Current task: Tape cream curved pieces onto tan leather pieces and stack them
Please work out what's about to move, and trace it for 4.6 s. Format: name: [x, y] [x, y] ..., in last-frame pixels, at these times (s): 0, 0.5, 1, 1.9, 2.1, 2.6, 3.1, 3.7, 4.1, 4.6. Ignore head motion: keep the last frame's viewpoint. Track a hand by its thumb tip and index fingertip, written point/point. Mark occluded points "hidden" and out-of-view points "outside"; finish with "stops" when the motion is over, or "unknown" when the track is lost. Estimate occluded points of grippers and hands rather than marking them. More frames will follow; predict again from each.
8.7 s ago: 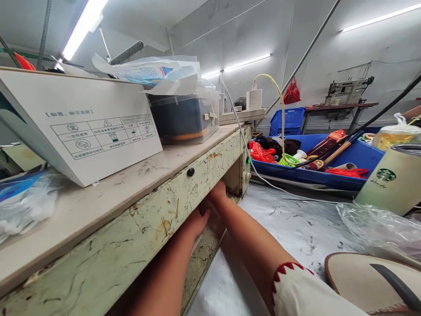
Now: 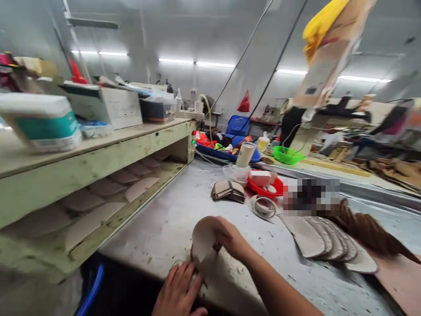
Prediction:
tan leather piece with cream curved lining: [205, 241] [206, 258] [205, 258] [209, 250] [209, 244] [208, 246] [211, 239] [184, 231] [193, 244] [191, 244]
left hand: [203, 308]/[203, 277] outside/[199, 285] outside/[204, 282] [224, 303]/[210, 257] [224, 295]/[211, 259] [230, 292]/[214, 253] [212, 257]/[214, 249] [178, 243]/[180, 247] [187, 261]/[190, 258] [191, 263]/[195, 257]
right hand: [216, 237]/[206, 228] [216, 249]/[209, 245] [212, 250]/[208, 250] [219, 246]/[214, 246] [215, 244]/[211, 238] [216, 235]/[210, 234] [225, 241]/[226, 248] [223, 233]/[224, 234] [222, 253]/[210, 243] [216, 257]/[205, 250]

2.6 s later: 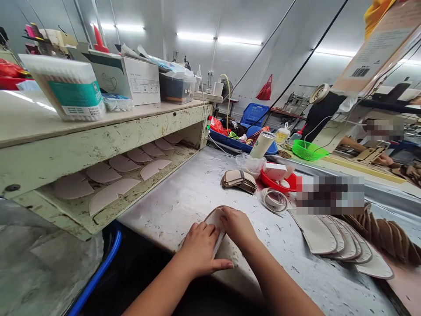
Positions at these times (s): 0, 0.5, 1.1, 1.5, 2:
tan leather piece with cream curved lining: [216, 224] [219, 218] [194, 208] [202, 221] [200, 220]
left hand: [234, 265]/[221, 231] [219, 234]/[221, 228] [189, 217]/[189, 221] [196, 234]/[198, 232] [199, 236]/[203, 231]
right hand: [224, 216]/[218, 214] [232, 222]/[233, 229] [231, 215]/[231, 216] [228, 232]/[217, 222] [223, 235]/[212, 227]

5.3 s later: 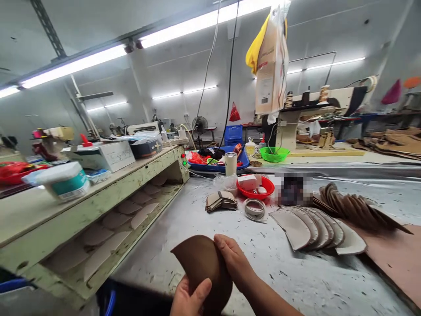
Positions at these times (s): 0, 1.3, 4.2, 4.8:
tan leather piece with cream curved lining: [204, 266] [196, 293] hidden hidden
thin white tape roll: [255, 207] [255, 207] [254, 227] [297, 280]
left hand: [210, 279]/[210, 267] [195, 303]/[202, 292] unknown
right hand: [215, 232]/[219, 251] outside/[195, 308] [253, 242]/[247, 238] [276, 270]/[266, 259]

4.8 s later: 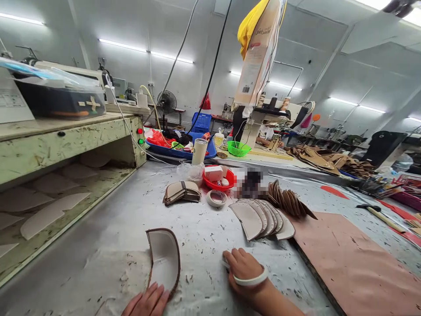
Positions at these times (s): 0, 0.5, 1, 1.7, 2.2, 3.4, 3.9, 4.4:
tan leather piece with cream curved lining: hidden [166, 268] [164, 270] [165, 273] [166, 268] [173, 265] [178, 267] [180, 262]
thin white tape roll: [250, 276] [209, 292] [180, 305] [189, 309] [194, 303] [201, 280] [211, 284] [217, 270]
right hand: [233, 271]/[224, 259] [182, 283]/[173, 284] [160, 310]/[151, 312] [172, 304]/[172, 307] [178, 296]/[176, 297] [182, 282]/[181, 283] [193, 275]/[192, 281] [201, 267]/[200, 272]

